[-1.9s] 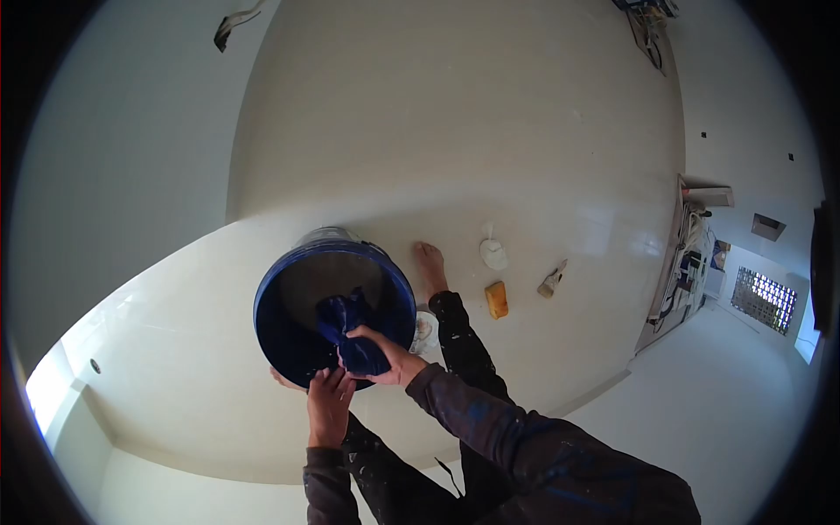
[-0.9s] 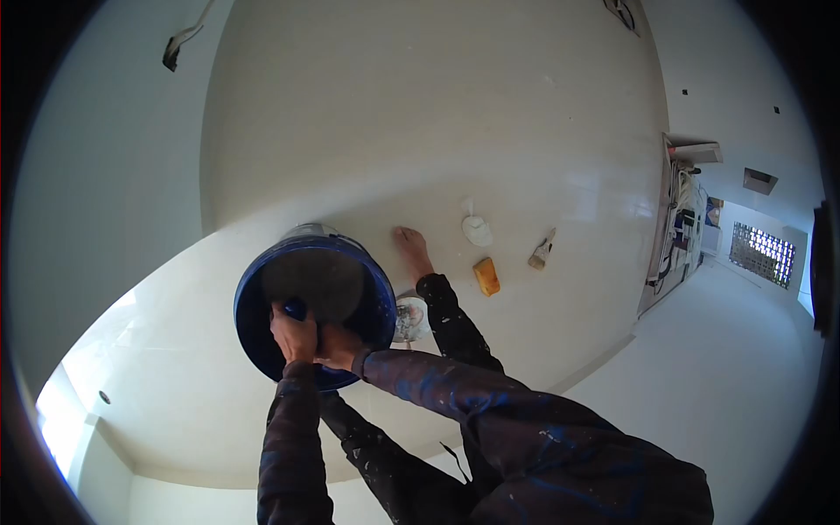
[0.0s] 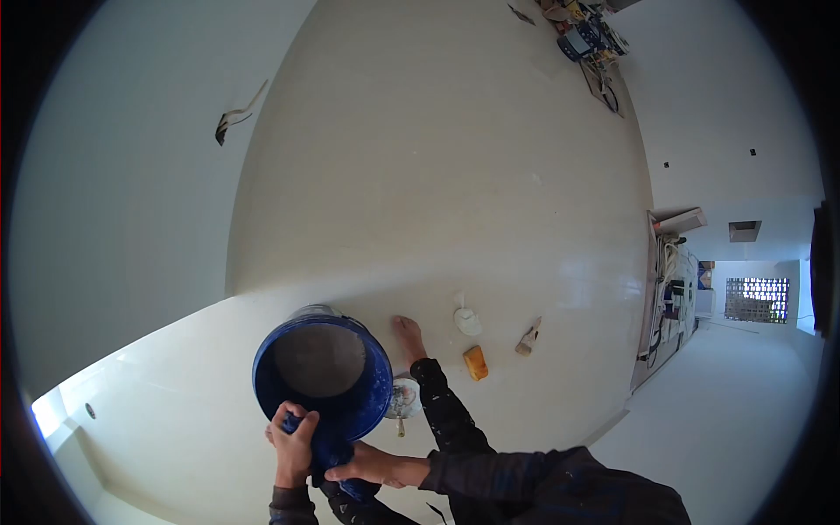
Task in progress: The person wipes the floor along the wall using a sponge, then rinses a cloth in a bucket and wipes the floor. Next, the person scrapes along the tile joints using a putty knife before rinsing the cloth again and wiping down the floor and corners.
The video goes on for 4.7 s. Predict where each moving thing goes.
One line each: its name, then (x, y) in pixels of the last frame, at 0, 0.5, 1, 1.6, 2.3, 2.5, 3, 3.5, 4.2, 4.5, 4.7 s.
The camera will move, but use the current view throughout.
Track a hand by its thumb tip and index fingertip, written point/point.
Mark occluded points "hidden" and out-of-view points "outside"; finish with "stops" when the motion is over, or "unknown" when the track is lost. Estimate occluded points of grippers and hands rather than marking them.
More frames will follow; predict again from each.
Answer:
dark blue cloth: (331, 455) (306, 415) (347, 422) (586, 305) (652, 252) (629, 226) (583, 200) (565, 215) (521, 250) (510, 222) (477, 223)
left hand: (311, 417)/(299, 419) (294, 386)/(286, 385) (349, 462)/(344, 447) (599, 323)/(580, 306) (631, 219)/(634, 211) (614, 184)/(615, 171) (611, 153)/(594, 162) (571, 206)/(579, 212) (507, 259)/(516, 254) (501, 253)/(509, 244) (458, 249)/(467, 239)
right hand: (327, 471)/(329, 467) (302, 433)/(310, 422) (375, 456)/(367, 414) (604, 337)/(576, 306) (670, 294)/(661, 289) (648, 287)/(644, 283) (581, 254)/(580, 258) (591, 263)/(589, 261) (555, 235)/(565, 237) (515, 177)/(520, 170) (480, 179)/(486, 170)

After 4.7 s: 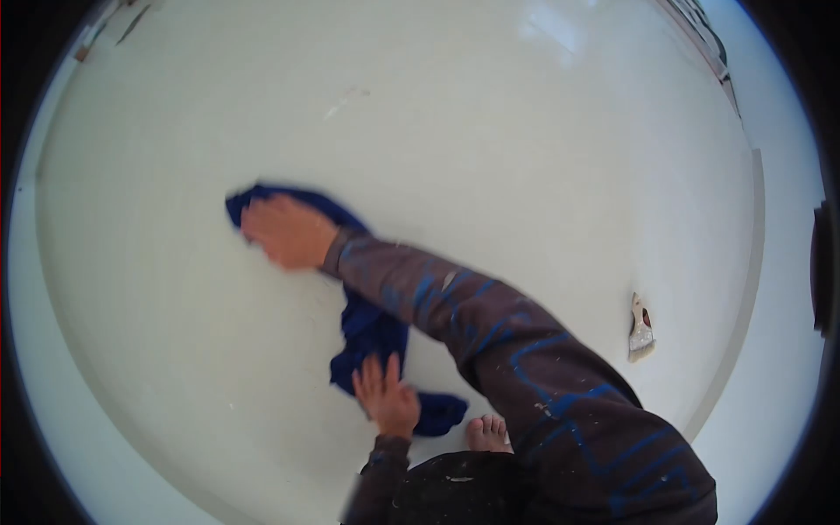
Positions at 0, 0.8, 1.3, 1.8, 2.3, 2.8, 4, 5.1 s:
dark blue cloth: (367, 312) (419, 290) (372, 223) (358, 224) (340, 276) (372, 272) (257, 335) (270, 379)
left hand: (402, 383)/(393, 354) (403, 395)/(404, 370) (389, 310)/(380, 274) (389, 308)/(377, 273) (386, 319)/(375, 287) (403, 368)/(403, 338) (221, 350)/(199, 366) (295, 400)/(263, 404)
right hand: (268, 248)/(248, 227) (408, 177)/(428, 135) (326, 112)/(319, 86) (321, 137)/(305, 117) (297, 227)/(268, 207) (333, 149)/(331, 112) (245, 284)/(225, 243) (217, 373)/(216, 370)

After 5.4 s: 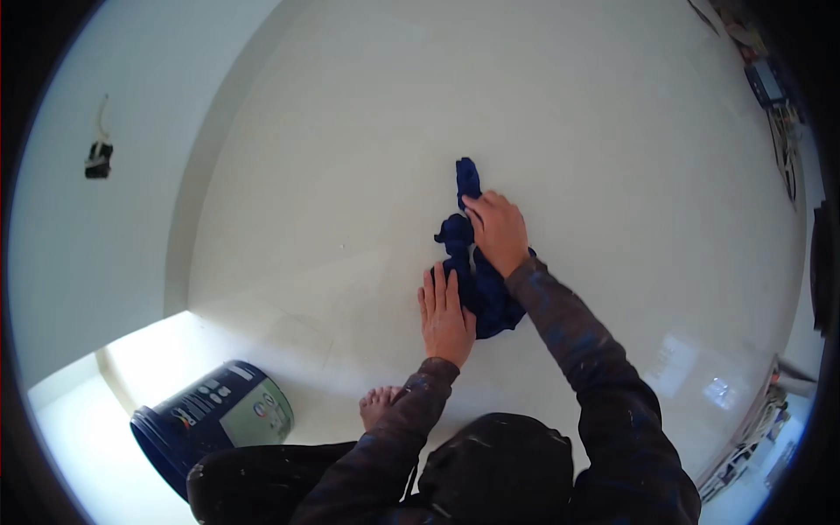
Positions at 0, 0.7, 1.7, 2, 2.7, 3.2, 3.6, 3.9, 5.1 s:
dark blue cloth: (480, 273) (440, 279) (409, 300) (457, 332) (436, 335) (404, 351) (409, 350) (407, 342) (495, 341)
left hand: (460, 306)/(447, 268) (449, 359)/(439, 331) (454, 390)/(451, 381) (473, 425)/(471, 406) (468, 418)/(465, 408) (448, 407)/(444, 405) (443, 406)/(440, 405) (442, 407)/(440, 405) (367, 328)/(364, 308)
right hand: (466, 206)/(464, 200) (354, 319)/(341, 317) (327, 356)/(314, 358) (399, 398)/(391, 400) (329, 353)/(320, 353) (298, 330)/(288, 329) (314, 340)/(305, 341) (315, 339)/(307, 340) (498, 384)/(515, 355)

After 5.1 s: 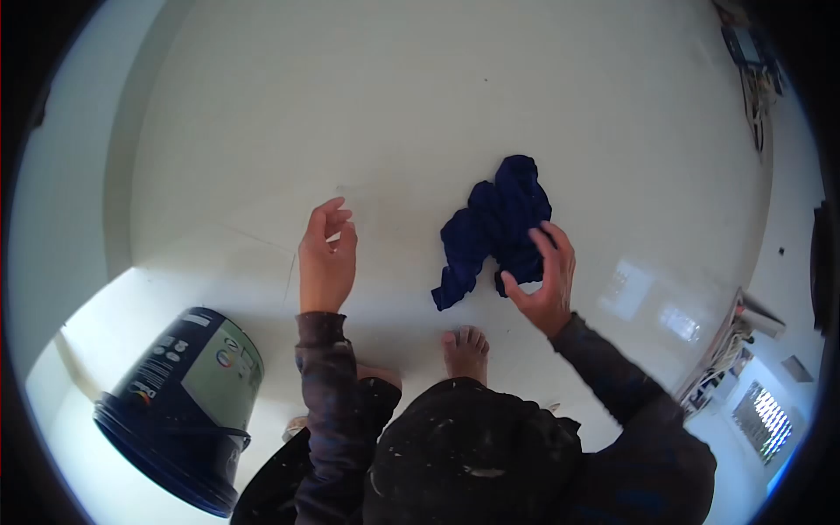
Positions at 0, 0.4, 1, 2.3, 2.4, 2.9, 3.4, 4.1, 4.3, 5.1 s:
dark blue cloth: (496, 230) (502, 226) (499, 228) (543, 237) stops
orange sponge: (437, 437) (437, 437) (437, 437) (437, 437) (437, 437) (437, 437) (437, 437) (437, 437) (441, 441) (504, 449)
left hand: (346, 226)/(340, 203) (295, 200)/(289, 190) (355, 190)/(350, 186) (118, 387)/(118, 376) (113, 405)/(114, 393) (111, 455)/(109, 442) (105, 357)/(84, 331) (258, 311)/(235, 229) (278, 318)/(259, 227) (246, 306)/(230, 229)
right hand: (503, 280)/(521, 244) (454, 252)/(515, 216) (464, 263)/(522, 221) (523, 345)/(527, 341) (524, 345)/(528, 341) (691, 379)/(693, 371) (478, 500)/(483, 493) (382, 466)/(380, 468) (447, 440)/(427, 444) (461, 404)/(461, 401)

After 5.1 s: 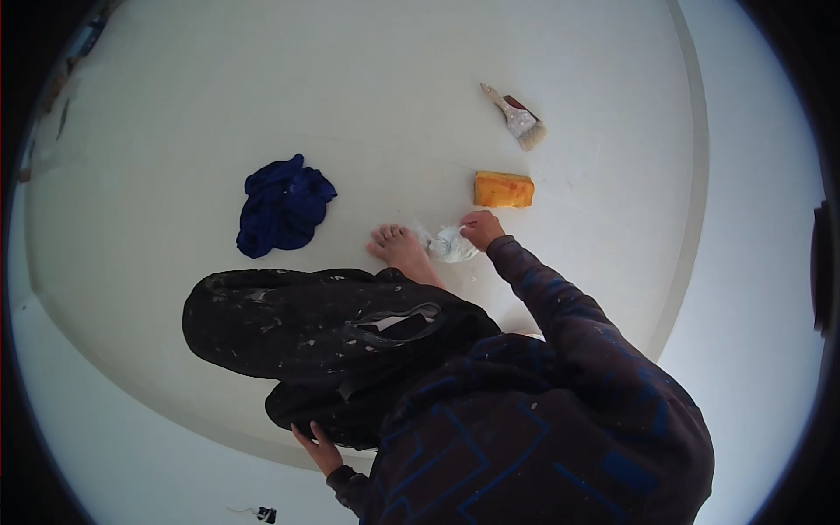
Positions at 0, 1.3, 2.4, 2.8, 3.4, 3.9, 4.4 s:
orange sponge: (503, 190) (503, 190) (454, 216) (469, 222) (475, 224) (478, 223) (450, 257)
white plastic bag: (453, 244) (455, 177) (401, 86) stops
left hand: (311, 424)/(292, 422) (311, 426)/(289, 427) (300, 413)/(279, 409) (293, 397)/(272, 392) unknown
right hand: (460, 230)/(463, 225) (478, 150)/(476, 150) (464, 220)/(453, 203) (470, 210)/(463, 200) (450, 227)/(460, 202) (470, 230)/(463, 209) (446, 270)/(426, 259)

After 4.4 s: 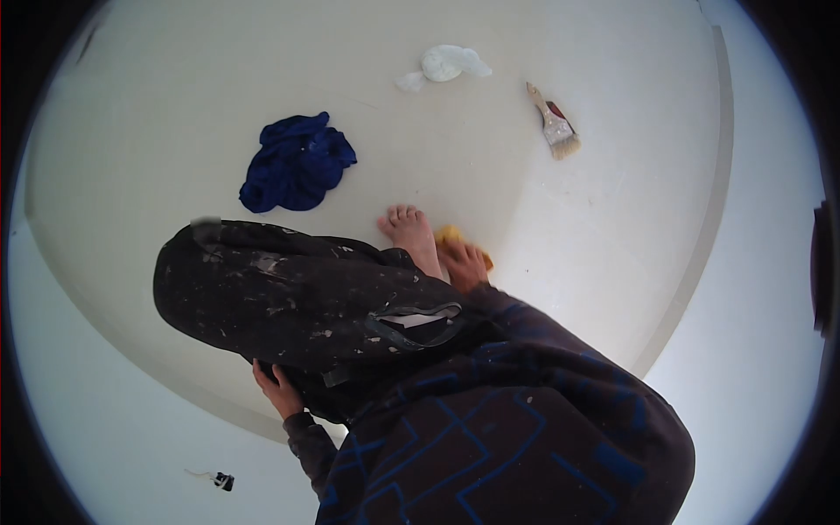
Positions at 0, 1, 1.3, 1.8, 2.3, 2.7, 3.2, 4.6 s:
orange sponge: (461, 249) (434, 159) (376, 204) (249, 310) (358, 345) (322, 425) (327, 419) (383, 381)
blue Dulux paint bucket: hidden (338, 490) (338, 490) (338, 490) (338, 490) (338, 490) (370, 493) (433, 464)
left hand: (273, 366)/(253, 358) (260, 378)/(234, 389) (259, 421)/(256, 415) (418, 521)/(388, 516) (473, 504)/(447, 509) (546, 490)/(542, 481) (468, 490)/(460, 487) (528, 422)/(527, 426)
right hand: (453, 261)/(436, 246) (444, 167)/(433, 155) (386, 193)/(375, 190) (253, 305)/(241, 310) (345, 350)/(342, 355) (320, 422)/(318, 430) (331, 417)/(329, 428) (382, 375)/(386, 387)

